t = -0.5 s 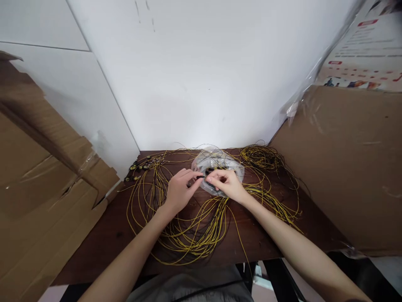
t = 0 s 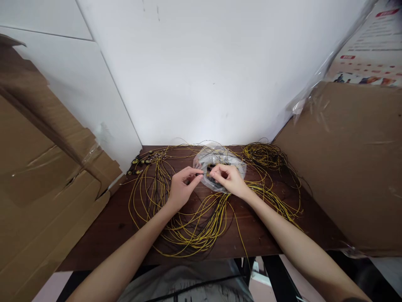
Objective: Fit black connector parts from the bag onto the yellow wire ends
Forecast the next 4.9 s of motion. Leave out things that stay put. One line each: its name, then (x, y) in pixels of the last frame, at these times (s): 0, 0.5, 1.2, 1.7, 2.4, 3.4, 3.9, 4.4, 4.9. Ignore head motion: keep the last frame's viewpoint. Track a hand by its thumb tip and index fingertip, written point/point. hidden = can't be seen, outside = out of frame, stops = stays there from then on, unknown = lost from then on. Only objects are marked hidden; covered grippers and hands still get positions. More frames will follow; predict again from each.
thin yellow wire: (209, 174) (207, 174) (214, 167) (206, 176) (206, 176) (211, 168) stops
right hand: (210, 174)/(211, 178) (209, 172)/(208, 173) (219, 164)/(217, 164) (208, 177)/(208, 178) (208, 178)/(206, 177) (216, 168)/(212, 167) (217, 167)/(215, 168) (215, 168)/(214, 170) (214, 170)/(214, 172)

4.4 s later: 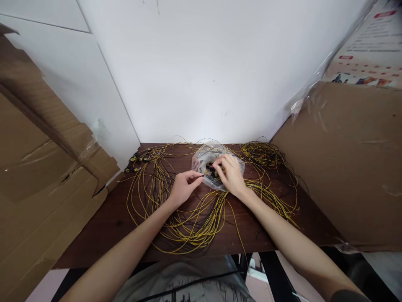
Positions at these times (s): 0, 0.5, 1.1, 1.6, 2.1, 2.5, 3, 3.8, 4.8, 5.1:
thin yellow wire: (212, 166) (211, 167) (213, 166) (210, 169) (223, 156) (216, 165) (217, 163) (215, 164) stops
right hand: (214, 166)/(213, 168) (213, 168)/(212, 170) (215, 165)/(216, 167) (212, 170)/(212, 172) (228, 157)/(226, 159) (220, 169)/(218, 168) (222, 167)/(220, 168) (220, 169)/(216, 166) (221, 164)/(216, 164) (218, 165)/(215, 165)

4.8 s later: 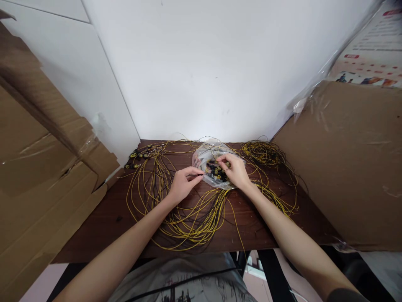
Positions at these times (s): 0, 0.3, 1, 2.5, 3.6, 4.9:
small black connector sleeve: (202, 174) (202, 174) (201, 172) (202, 172) (203, 174) (197, 167)
thin yellow wire: (215, 159) (214, 160) (213, 157) (229, 149) (207, 174) (202, 168)
left hand: (203, 178)/(205, 175) (204, 177)/(205, 175) (203, 175)/(203, 173) (204, 175)/(204, 173) (203, 174)/(206, 180) (198, 169)/(199, 164)
right hand: (221, 162)/(217, 162) (219, 163)/(215, 163) (218, 164)/(213, 159) (235, 151)/(232, 151) (209, 177)/(207, 176) (216, 167)/(214, 161)

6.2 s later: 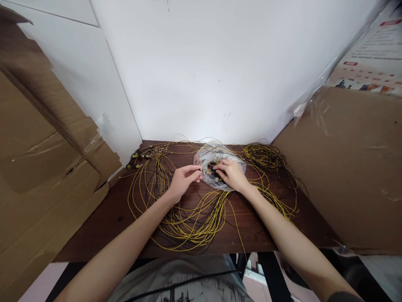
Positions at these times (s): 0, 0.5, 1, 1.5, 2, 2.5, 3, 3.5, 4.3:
right hand: (216, 171)/(213, 170) (216, 173)/(213, 173) (214, 174)/(213, 174) (208, 179)/(205, 177) (213, 173)/(213, 173) (213, 171)/(209, 167) (217, 167)/(215, 169) (221, 168)/(215, 169) (220, 173)/(216, 171)

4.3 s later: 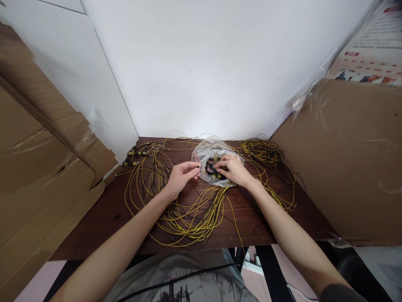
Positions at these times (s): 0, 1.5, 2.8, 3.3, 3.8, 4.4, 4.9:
black and yellow connector plug: (214, 167) (205, 169) stops
right hand: (217, 169)/(214, 168) (207, 172)/(205, 171) (208, 173)/(205, 172) (206, 171)/(203, 171) stops

